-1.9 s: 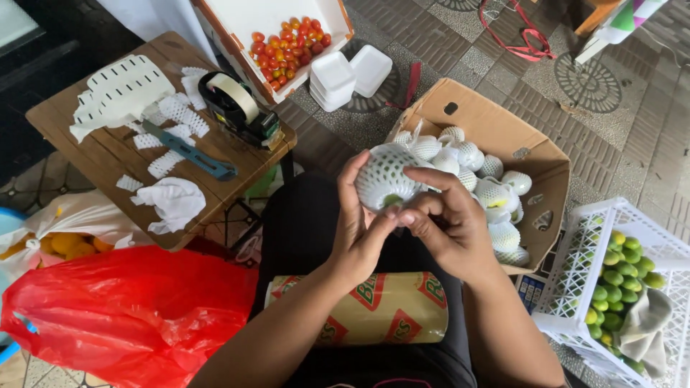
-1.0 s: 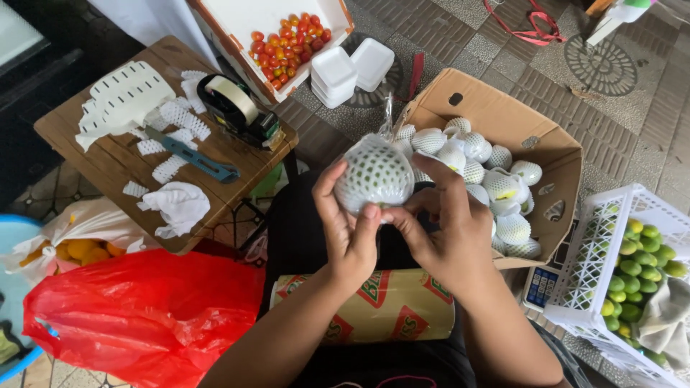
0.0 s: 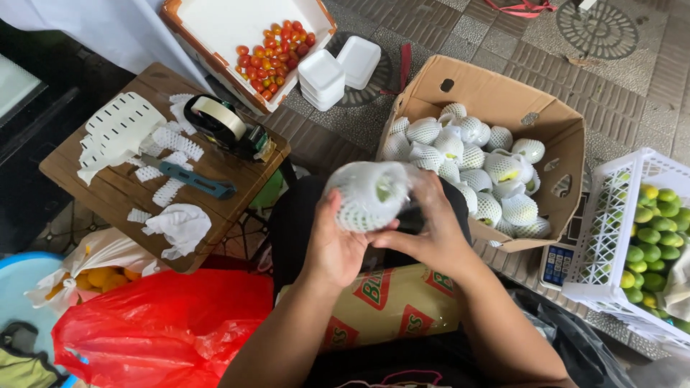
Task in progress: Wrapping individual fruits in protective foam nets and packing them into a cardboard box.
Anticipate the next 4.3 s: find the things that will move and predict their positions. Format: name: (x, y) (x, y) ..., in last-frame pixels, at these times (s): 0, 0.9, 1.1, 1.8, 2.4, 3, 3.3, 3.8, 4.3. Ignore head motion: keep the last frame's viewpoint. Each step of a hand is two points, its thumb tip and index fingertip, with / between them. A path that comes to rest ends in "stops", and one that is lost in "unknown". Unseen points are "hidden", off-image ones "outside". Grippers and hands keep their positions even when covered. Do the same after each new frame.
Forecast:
green fruit in white foam net and clear film: (367, 196) (356, 210) (361, 214) (368, 222) (387, 211) (421, 277) (434, 292) (410, 222) (416, 219)
left hand: (333, 194)/(359, 169) (373, 247)/(330, 183) (382, 251)/(337, 196) (381, 254)/(346, 203) (367, 201)/(379, 186) (434, 254)/(447, 234) (449, 263)/(456, 254) (377, 178)/(403, 176) (379, 189)/(380, 196)
right hand: (374, 240)/(396, 174) (469, 202)/(468, 200) (445, 210)/(439, 197) (445, 201)/(446, 183) (415, 232)/(411, 177) (415, 236)/(401, 232) (415, 233)/(404, 237) (388, 253)/(405, 200) (452, 191)/(397, 201)

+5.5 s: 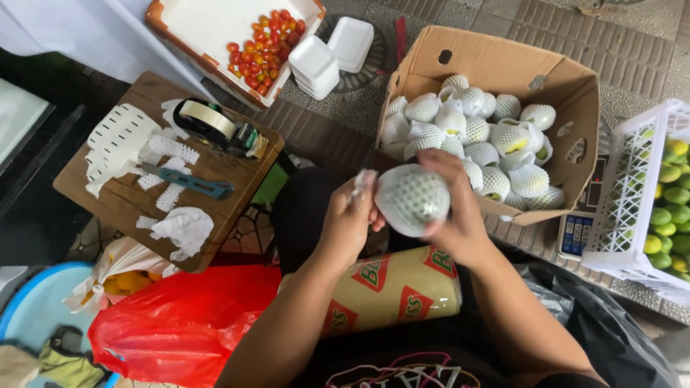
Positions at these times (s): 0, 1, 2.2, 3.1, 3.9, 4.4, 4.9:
green fruit in white foam net and clear film: (413, 199) (436, 202) (431, 196) (433, 186) (410, 204) (338, 209) (326, 212)
left hand: (369, 180)/(377, 207) (397, 200)/(394, 232) (390, 198)/(403, 199) (410, 203)/(402, 201) (405, 238)/(389, 153) (327, 241)/(342, 173) (303, 252)/(335, 171)
right hand: (429, 221)/(420, 162) (464, 209)/(432, 155) (453, 188)/(432, 167) (452, 175)/(446, 169) (456, 171)/(418, 164) (277, 128)/(279, 133) (218, 123)/(239, 136)

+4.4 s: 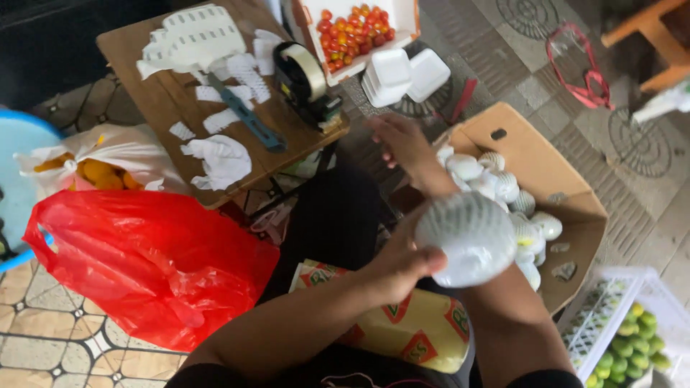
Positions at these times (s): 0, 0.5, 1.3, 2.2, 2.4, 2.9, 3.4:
green fruit in white foam net and clear film: (466, 238) (457, 236) (463, 241) (427, 196) (436, 199) (464, 221) (467, 221)
small strip of clear tape: hidden hidden (337, 109) (436, 107) (444, 145) (470, 270) (477, 251)
left hand: (452, 265)/(474, 205) (428, 265)/(468, 200) (435, 267)/(474, 207) (406, 209)/(438, 190) (429, 216)/(435, 179) (468, 246)/(453, 186) (457, 240)/(456, 181)
right hand: (377, 118)/(371, 122) (320, 79)/(328, 102) (343, 104)/(354, 117) (444, 115)/(441, 113) (525, 172)/(536, 150) (488, 264)/(496, 216) (485, 252)/(497, 212)

